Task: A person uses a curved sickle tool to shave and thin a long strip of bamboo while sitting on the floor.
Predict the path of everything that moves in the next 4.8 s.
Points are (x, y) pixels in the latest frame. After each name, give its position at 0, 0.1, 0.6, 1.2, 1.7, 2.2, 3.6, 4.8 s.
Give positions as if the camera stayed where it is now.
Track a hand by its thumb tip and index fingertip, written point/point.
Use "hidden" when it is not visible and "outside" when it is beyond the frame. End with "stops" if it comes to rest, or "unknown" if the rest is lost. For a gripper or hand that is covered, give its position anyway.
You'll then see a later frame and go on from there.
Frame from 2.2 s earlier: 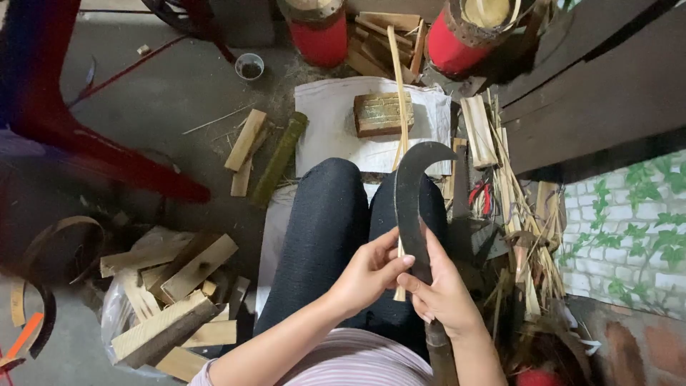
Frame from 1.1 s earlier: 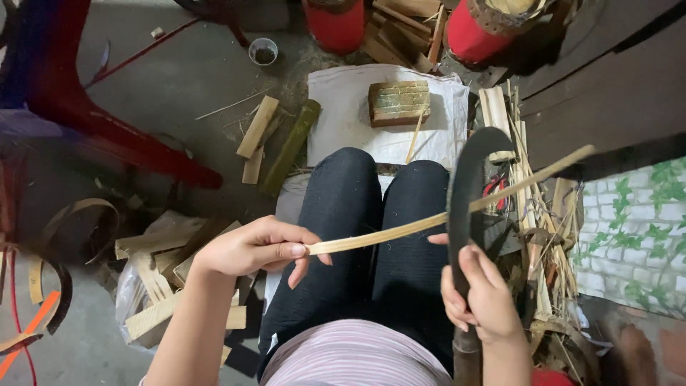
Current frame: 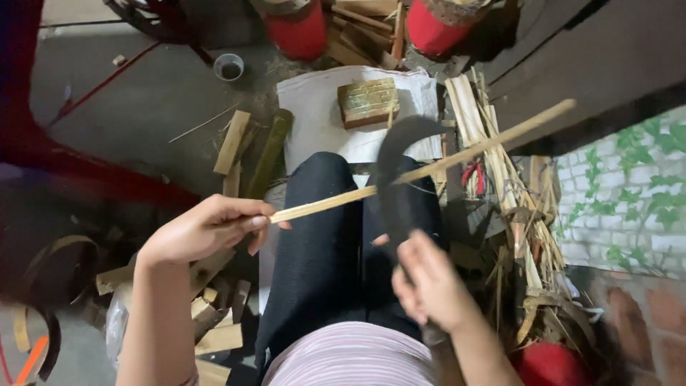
curved sickle with wooden handle: (400, 231) (338, 265) (651, 308) (433, 249) (423, 251) (450, 253) (494, 248) (540, 235)
long thin bamboo strip: (423, 172) (462, 169) (435, 137) (405, 132) (325, 144) (356, 212) (368, 231) (287, 226)
left hand: (265, 222)/(290, 228) (276, 216)/(295, 231) (277, 216)/(297, 225) (381, 258)/(391, 249) (406, 247)/(399, 241) (380, 231)/(373, 230) (350, 232)/(337, 263) (306, 216)/(284, 239)
right hand: (402, 247)/(404, 266) (353, 285)/(344, 294) outside/(649, 301) (442, 247)/(413, 212) (420, 268)/(409, 227) (441, 265)/(440, 219) (526, 227)/(472, 205) (547, 240)/(515, 217)

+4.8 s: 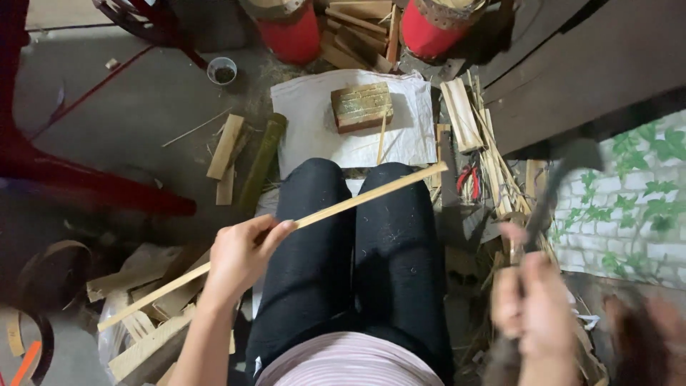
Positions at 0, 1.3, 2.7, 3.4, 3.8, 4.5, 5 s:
curved sickle with wooden handle: (528, 247) (487, 274) (437, 293) (338, 296) (351, 255) (346, 281) (352, 332)
long thin bamboo strip: (273, 236) (47, 261) (171, 271) (299, 205) (329, 175) (322, 185) (295, 257)
left hand: (293, 226)/(271, 249) outside (141, 302)/(190, 264) (281, 227)/(297, 244) (295, 181)/(296, 218) (280, 202)/(278, 191) (264, 258)/(271, 293)
right hand: (535, 251)/(504, 227) (482, 260)/(468, 241) (427, 300)/(414, 255) (341, 312)/(322, 271) (386, 274)/(381, 247) (510, 276)/(538, 261) (511, 287)/(552, 269)

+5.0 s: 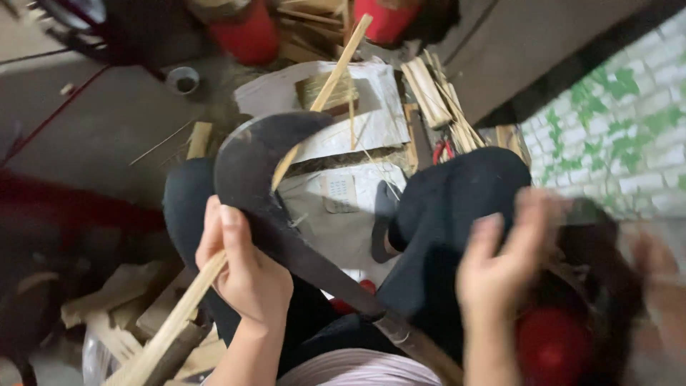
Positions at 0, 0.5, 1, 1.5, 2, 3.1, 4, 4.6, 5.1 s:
curved sickle with wooden handle: (327, 279) (293, 341) (376, 281) (374, 233) (402, 232) (391, 183) (403, 183) (402, 200) (349, 219)
long thin bamboo strip: (257, 209) (207, 301) (215, 285) (191, 161) (193, 139) (361, 116) (231, 106) (179, 150) (259, 238)
left hand: (222, 211)/(237, 250) (175, 305)/(202, 342) (251, 260)/(247, 230) (210, 173)/(210, 164) (199, 145)/(199, 136) (295, 170)/(295, 137) (251, 114)/(264, 120) (238, 155)/(248, 155) (296, 218)/(304, 213)
right hand: (487, 223)/(522, 197) outside/(322, 315) (394, 355)/(386, 290) (377, 289)/(367, 240) (392, 269)/(391, 226) (380, 203)/(389, 174) (413, 207)/(395, 185) (415, 236)/(377, 204) (361, 236)/(335, 209)

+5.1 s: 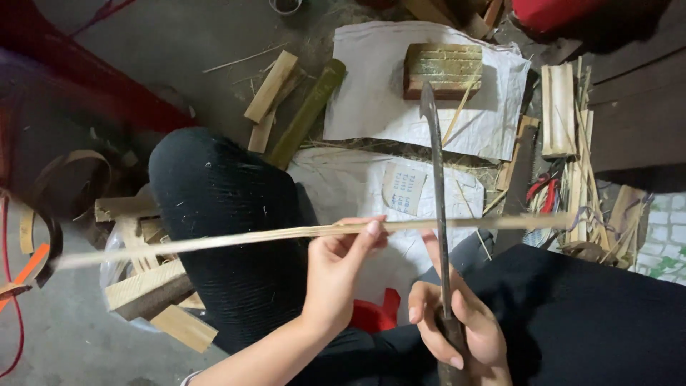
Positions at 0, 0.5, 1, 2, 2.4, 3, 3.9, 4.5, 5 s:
curved sickle with wooden handle: (444, 257) (474, 254) (398, 274) (453, 253) (396, 281) (450, 275) (443, 273) (470, 272) (550, 303)
long thin bamboo strip: (322, 231) (373, 241) (400, 216) (342, 245) (369, 218) (261, 172) (455, 164) (459, 221) (399, 219)
left hand: (376, 226)/(386, 220) (352, 268)/(354, 234) (361, 237)/(366, 225) (330, 259)/(331, 251) (346, 232)/(350, 222) (350, 221)/(350, 228) (438, 259)/(437, 238) (514, 203)/(510, 201) (378, 255)/(403, 250)
right hand: (457, 293)/(426, 230) (478, 287)/(472, 223) (406, 307)/(407, 253) (470, 256)/(452, 280) (397, 309)/(380, 275) (425, 286)/(429, 269) (414, 277)/(422, 261) (460, 274)/(448, 267) (561, 376)/(506, 343)

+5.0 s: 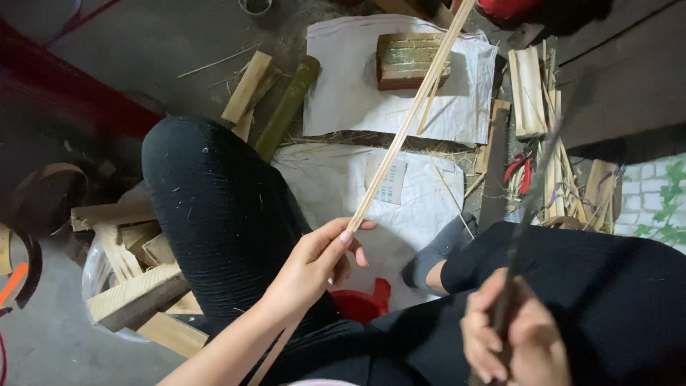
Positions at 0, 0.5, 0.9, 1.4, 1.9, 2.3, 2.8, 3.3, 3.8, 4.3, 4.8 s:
curved sickle with wooden handle: (512, 257) (432, 252) (370, 266) (354, 275) (344, 286) (338, 296) (440, 236) (362, 276) (336, 287) (326, 296) (465, 222)
long thin bamboo strip: (370, 195) (377, 179) (395, 174) (396, 180) (392, 201) (388, 207) (283, 249) (359, 172) (406, 176) (404, 197) (317, 244)
left hand: (351, 232)/(376, 225) (339, 238)/(357, 235) (337, 228)/(348, 235) (331, 230)/(352, 230) (320, 247)/(310, 264) (303, 258)/(294, 276) (261, 266)/(279, 266) (305, 241)/(320, 219) (310, 262)/(309, 275) (299, 272)/(293, 282) (261, 288)/(269, 301)
right hand: (524, 321)/(477, 303) (407, 318)/(414, 310) (354, 288)/(357, 262) (346, 291)/(352, 267) (345, 303)/(361, 276) (333, 311)/(345, 278) (431, 246)/(432, 251) (359, 296)/(359, 266) (333, 301)/(342, 265) (327, 317)/(343, 279) (452, 227)/(442, 231)

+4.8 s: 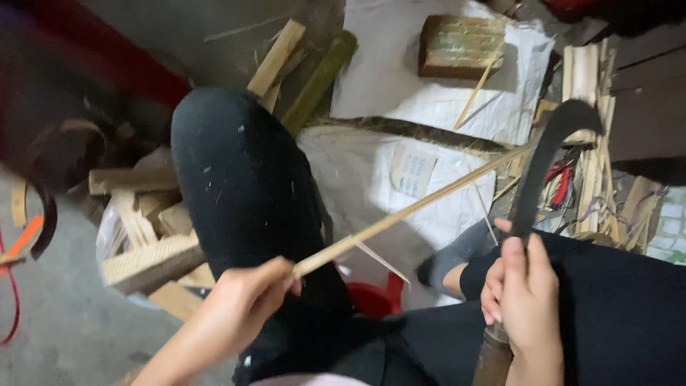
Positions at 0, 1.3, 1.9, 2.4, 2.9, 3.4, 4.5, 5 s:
curved sickle with wooden handle: (518, 236) (383, 279) (390, 275) (498, 254) (404, 279) (425, 260) (393, 275) (393, 287)
long thin bamboo strip: (354, 240) (402, 199) (412, 217) (356, 226) (438, 195) (447, 210) (483, 197) (491, 210)
left hand: (292, 280)/(299, 294) (350, 239)/(360, 250) (359, 248)/(365, 253) (327, 243)/(340, 256) (371, 233)/(377, 228) (383, 252)/(379, 229) (379, 252)/(390, 257) (377, 265)/(385, 282)
right hand: (502, 240)/(488, 242) (377, 299)/(391, 249) (377, 286)/(399, 232) (492, 265)/(497, 213) (396, 286)/(416, 221) (418, 275)/(430, 213) (395, 284)/(383, 237) (386, 303)/(396, 255)

